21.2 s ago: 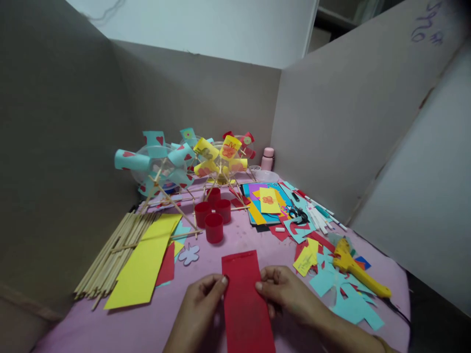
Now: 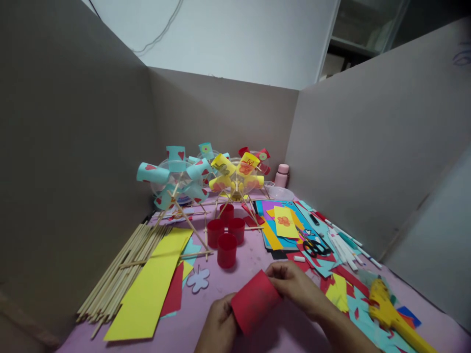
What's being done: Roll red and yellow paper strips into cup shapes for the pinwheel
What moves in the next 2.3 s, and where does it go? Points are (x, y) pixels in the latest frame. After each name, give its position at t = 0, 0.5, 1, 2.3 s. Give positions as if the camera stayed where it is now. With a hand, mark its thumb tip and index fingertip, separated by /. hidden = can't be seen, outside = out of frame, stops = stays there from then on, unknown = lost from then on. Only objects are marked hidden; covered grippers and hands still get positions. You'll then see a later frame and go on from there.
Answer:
red paper strip: (255, 302) (253, 242) (243, 245) (239, 246)
right hand: (265, 284)/(266, 291) (257, 227)/(258, 227) (248, 240)/(244, 237) (246, 249)/(241, 247)

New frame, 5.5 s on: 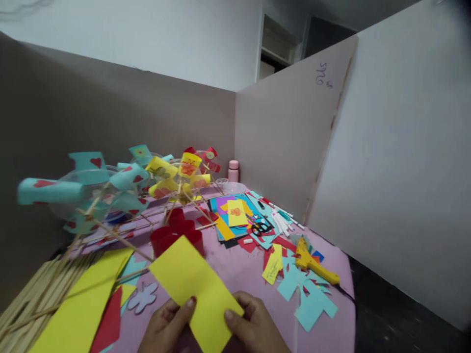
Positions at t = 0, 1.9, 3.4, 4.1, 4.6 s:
yellow paper strip with orange flower drawing: (197, 291) (197, 308) (214, 305) (224, 292) (214, 290)
right hand: (225, 315)/(215, 314) (212, 320)/(211, 336) (220, 298)/(221, 312) (229, 277)/(228, 287) (233, 273)/(224, 281)

